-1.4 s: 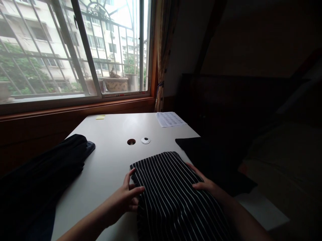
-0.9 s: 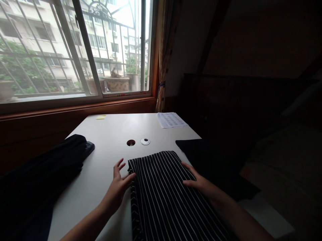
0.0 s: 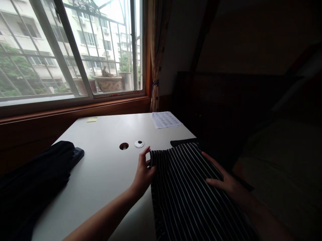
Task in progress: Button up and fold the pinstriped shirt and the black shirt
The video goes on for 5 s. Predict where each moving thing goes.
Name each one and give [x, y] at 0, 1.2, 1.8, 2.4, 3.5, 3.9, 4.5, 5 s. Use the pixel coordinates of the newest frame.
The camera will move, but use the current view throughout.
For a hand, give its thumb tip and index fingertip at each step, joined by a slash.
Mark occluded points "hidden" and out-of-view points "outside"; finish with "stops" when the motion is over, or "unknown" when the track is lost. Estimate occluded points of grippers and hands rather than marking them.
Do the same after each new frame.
folded black pinstriped shirt: [189, 187] [214, 166] [215, 170] [214, 170] [212, 165] stops
left hand: [157, 164]/[150, 148] [203, 181]/[201, 172] [213, 196]/[214, 192] [184, 147]/[183, 141] [195, 163]/[199, 158] [182, 154]/[180, 146] [183, 158]/[186, 156] [181, 159]/[182, 160]
right hand: [207, 176]/[204, 154] [230, 164]/[228, 156] [235, 163]/[233, 159] [233, 160]/[233, 157] [206, 167]/[204, 158] [198, 200]/[193, 181] [206, 189]/[202, 187] [204, 193]/[200, 195]

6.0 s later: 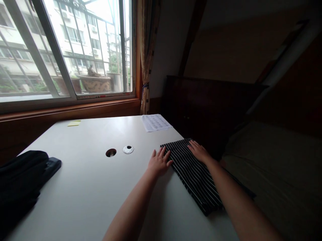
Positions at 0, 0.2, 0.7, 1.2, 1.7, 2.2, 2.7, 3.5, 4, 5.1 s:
right hand: [188, 148]/[188, 144] [193, 145]/[193, 139] [181, 177]/[178, 163] [201, 189]/[196, 173] [227, 190]/[219, 182] [197, 182]/[193, 166] [187, 204]/[189, 183] [171, 150]/[171, 145] [165, 146]/[165, 143] [141, 170]/[141, 158]

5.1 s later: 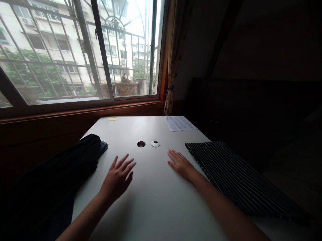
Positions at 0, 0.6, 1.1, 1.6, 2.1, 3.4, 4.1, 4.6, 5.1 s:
black polo shirt: [63, 169] [69, 167] [69, 167] [69, 168] [79, 167] [158, 169] [162, 166] [163, 172] [161, 175]
left hand: [131, 172]/[138, 162] [70, 158]/[59, 152] [67, 158]/[61, 158] [61, 156]/[57, 155] [117, 164]/[119, 161] [133, 175]/[138, 173] [145, 205]/[156, 194] [143, 193]/[150, 187] [143, 198]/[145, 199]
right hand: [168, 162]/[167, 153] [170, 167]/[168, 158] [170, 167]/[168, 158] [171, 167]/[168, 158] [171, 167]/[168, 159] [182, 157]/[176, 154] [192, 152]/[194, 150] [212, 150]/[216, 150] [192, 155]/[188, 153]

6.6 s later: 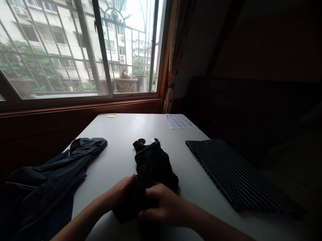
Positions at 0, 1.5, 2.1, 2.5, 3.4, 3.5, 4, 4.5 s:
black polo shirt: [152, 175] [129, 193] [137, 198] [140, 149] [140, 159] [140, 159] [140, 164] [144, 164]
left hand: [138, 175]/[146, 187] [111, 155]/[112, 156] [110, 159]/[109, 157] [98, 115]/[88, 100] [147, 206]/[150, 212] [158, 218]/[160, 224] [134, 199]/[141, 195] [124, 187]/[140, 172]
right hand: [141, 221]/[142, 210] [177, 177]/[177, 173] [195, 164]/[197, 166] [203, 118]/[203, 113] [173, 174]/[171, 168] [177, 165]/[174, 160] [176, 195]/[178, 197] [181, 182]/[178, 183]

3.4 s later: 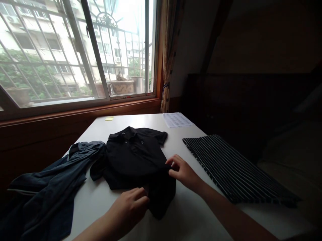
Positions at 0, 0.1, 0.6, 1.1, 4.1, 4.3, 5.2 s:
black polo shirt: [137, 159] [136, 160] [137, 164] [141, 164] [143, 192] stops
left hand: [144, 204]/[148, 209] [154, 214]/[156, 220] [133, 198]/[139, 194] [122, 188]/[137, 172] unknown
right hand: [169, 171]/[167, 166] [171, 162]/[169, 158] [173, 192]/[174, 194] [176, 179]/[173, 180] [193, 219]/[198, 225] [186, 202]/[186, 205] [179, 161]/[177, 154]

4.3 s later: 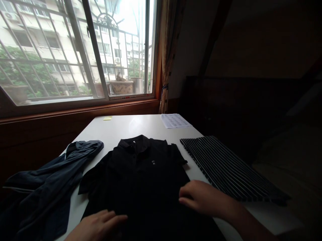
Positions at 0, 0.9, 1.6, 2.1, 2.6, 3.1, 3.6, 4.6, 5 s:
black polo shirt: [141, 191] [140, 192] [141, 191] [141, 190] [141, 191] [139, 187] [139, 179] [139, 175] [139, 176]
right hand: [182, 200]/[182, 203] [176, 161]/[175, 154] [158, 149]/[154, 146] [157, 148]/[155, 143] [158, 151]/[157, 145] [154, 147]/[153, 141] [148, 151]/[148, 151] [147, 156]/[144, 156] [146, 157]/[145, 156]

